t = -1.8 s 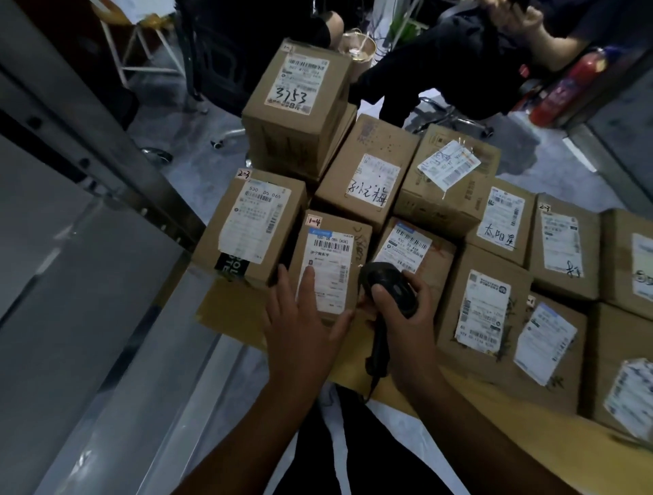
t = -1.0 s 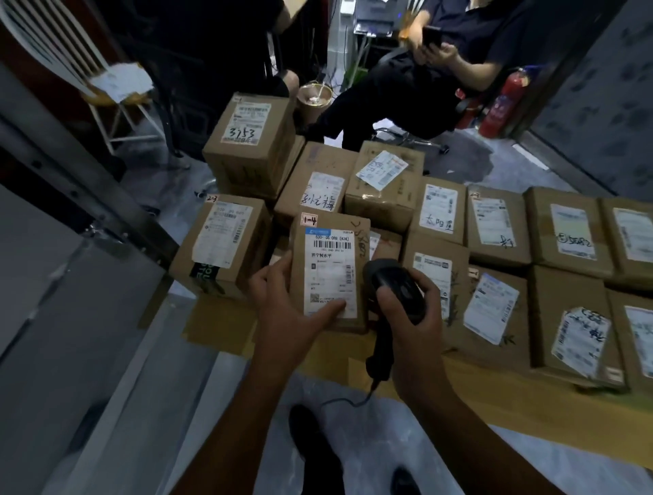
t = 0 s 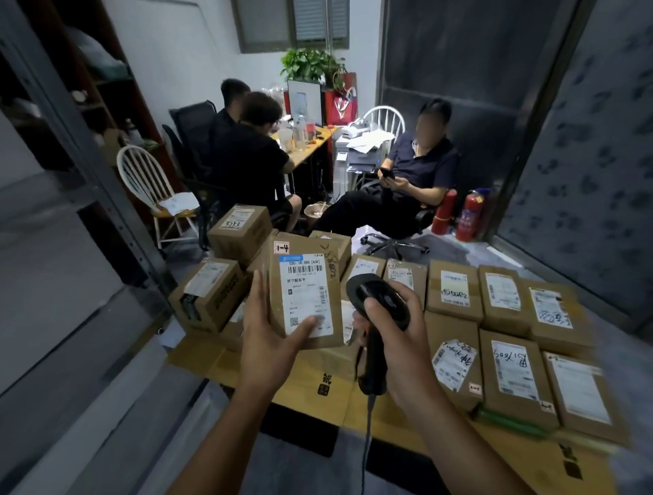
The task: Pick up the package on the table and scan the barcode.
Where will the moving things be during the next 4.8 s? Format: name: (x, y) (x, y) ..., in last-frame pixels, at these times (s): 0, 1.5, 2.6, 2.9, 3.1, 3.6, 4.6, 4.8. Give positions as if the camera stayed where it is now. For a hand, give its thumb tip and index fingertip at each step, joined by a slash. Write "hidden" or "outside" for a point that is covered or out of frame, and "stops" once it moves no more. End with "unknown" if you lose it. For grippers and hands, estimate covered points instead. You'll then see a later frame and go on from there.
black corded barcode scanner: (379, 309) (419, 394) hidden hidden hidden hidden hidden hidden
cardboard box with blue-topped label and 1-4 sticker: (305, 293) (339, 417) hidden hidden hidden hidden hidden hidden
left hand: (321, 319)/(258, 268) (381, 443)/(312, 413) unknown
right hand: (365, 302)/(380, 284) (410, 395)/(406, 366) unknown

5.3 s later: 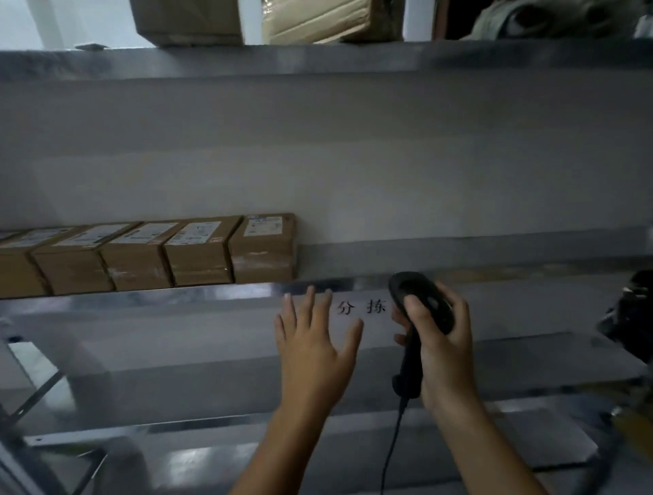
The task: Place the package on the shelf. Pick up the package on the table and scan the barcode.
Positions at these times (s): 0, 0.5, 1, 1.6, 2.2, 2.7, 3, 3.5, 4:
black corded barcode scanner: (419, 311) outside outside outside outside outside outside outside outside
left hand: (357, 316)/(326, 282) outside outside outside outside outside outside outside outside
right hand: (403, 298)/(428, 282) outside outside outside outside outside outside outside outside

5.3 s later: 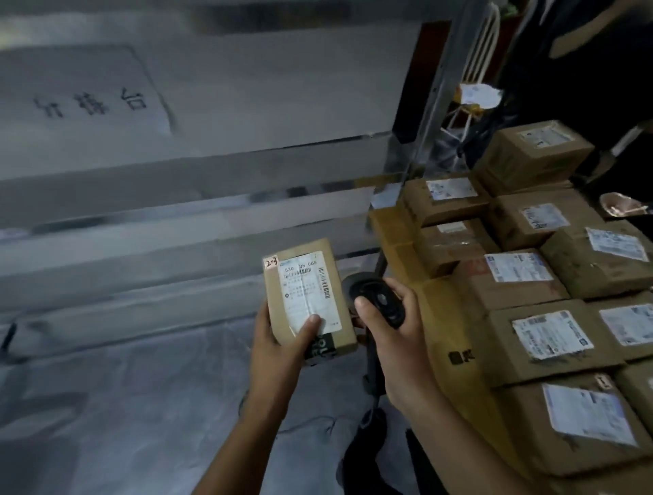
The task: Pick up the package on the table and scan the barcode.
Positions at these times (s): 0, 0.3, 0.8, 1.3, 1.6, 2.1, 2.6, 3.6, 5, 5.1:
black corded barcode scanner: (374, 308) (282, 410) (224, 444) outside (341, 483) (414, 439) (480, 419) outside outside outside
cardboard box with black tape and 2-3 sticker: (308, 300) (217, 391) (112, 394) (136, 326) (179, 319) (245, 315) (362, 385) outside outside outside
left hand: (318, 320)/(286, 295) (217, 438)/(175, 395) (125, 466)/(36, 402) (175, 377)/(25, 320) (214, 368)/(80, 314) (279, 362)/(174, 309) (401, 440)/(319, 387) outside outside outside
right hand: (357, 302)/(379, 281) (255, 415)/(288, 365) (172, 452)/(229, 371) outside/(278, 397) outside/(328, 389) (401, 466)/(392, 358) (465, 418)/(474, 374) outside outside outside

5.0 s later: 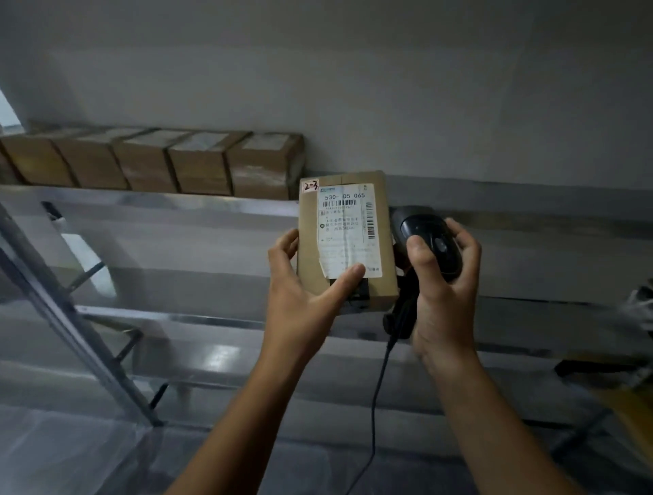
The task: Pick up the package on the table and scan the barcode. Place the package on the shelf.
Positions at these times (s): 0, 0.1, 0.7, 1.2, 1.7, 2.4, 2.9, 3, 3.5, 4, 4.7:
black corded barcode scanner: (423, 253) (414, 231) (371, 186) (374, 165) (401, 188) (460, 413) outside outside outside outside outside
cardboard box with black tape and 2-3 sticker: (346, 240) (341, 221) (318, 180) (329, 164) (328, 159) (318, 189) hidden hidden hidden hidden hidden
left hand: (364, 273)/(304, 227) (352, 247)/(300, 203) (334, 200)/(288, 163) (344, 170)/(334, 159) (348, 175)/(323, 145) (392, 405)/(388, 363) outside/(524, 473) outside outside outside outside
right hand: (410, 242)/(440, 222) (398, 214)/(432, 201) (355, 176)/(383, 167) (370, 156)/(383, 146) (397, 177)/(410, 170) (454, 398)/(485, 397) outside outside outside outside outside

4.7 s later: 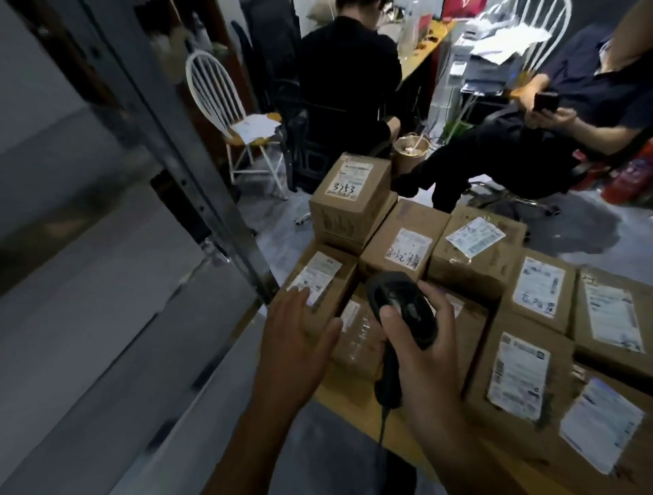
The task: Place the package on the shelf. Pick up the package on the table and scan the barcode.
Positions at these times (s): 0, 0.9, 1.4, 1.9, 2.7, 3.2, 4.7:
black corded barcode scanner: (401, 316) (387, 202) (379, 202) (391, 218) (446, 375) outside hidden
cardboard box marked 3753: (351, 196) (352, 189) (352, 196) (341, 208) (317, 360) outside hidden
left hand: (337, 311)/(317, 284) (346, 197)/(318, 184) (338, 189)/(326, 193) (337, 217)/(316, 209) (363, 413)/(287, 393) outside unknown
right hand: (389, 313)/(416, 277) (373, 187)/(401, 186) (369, 190)/(392, 187) (379, 207)/(400, 198) (434, 383)/(435, 328) outside unknown

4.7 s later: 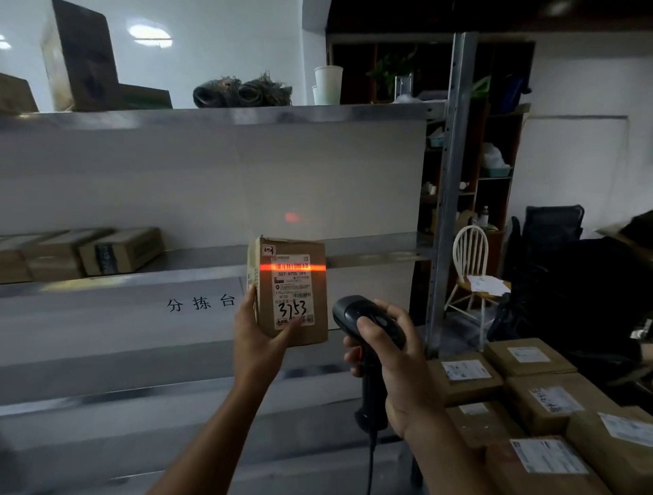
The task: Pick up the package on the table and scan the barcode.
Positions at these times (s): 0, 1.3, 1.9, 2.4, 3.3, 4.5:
black corded barcode scanner: (369, 333) (418, 466) outside (106, 421) (170, 257) (187, 245)
cardboard box marked 3753: (289, 291) (339, 459) outside (32, 426) (131, 258) (130, 233)
left hand: (301, 320)/(259, 284) outside/(305, 469) outside (26, 473)/outside (133, 269)/(105, 249) (149, 241)/(150, 233)
right hand: (359, 326)/(366, 306) (403, 470)/(418, 430) outside/(243, 463) (62, 434)/(140, 369) (152, 253)/(189, 240) (174, 239)/(202, 232)

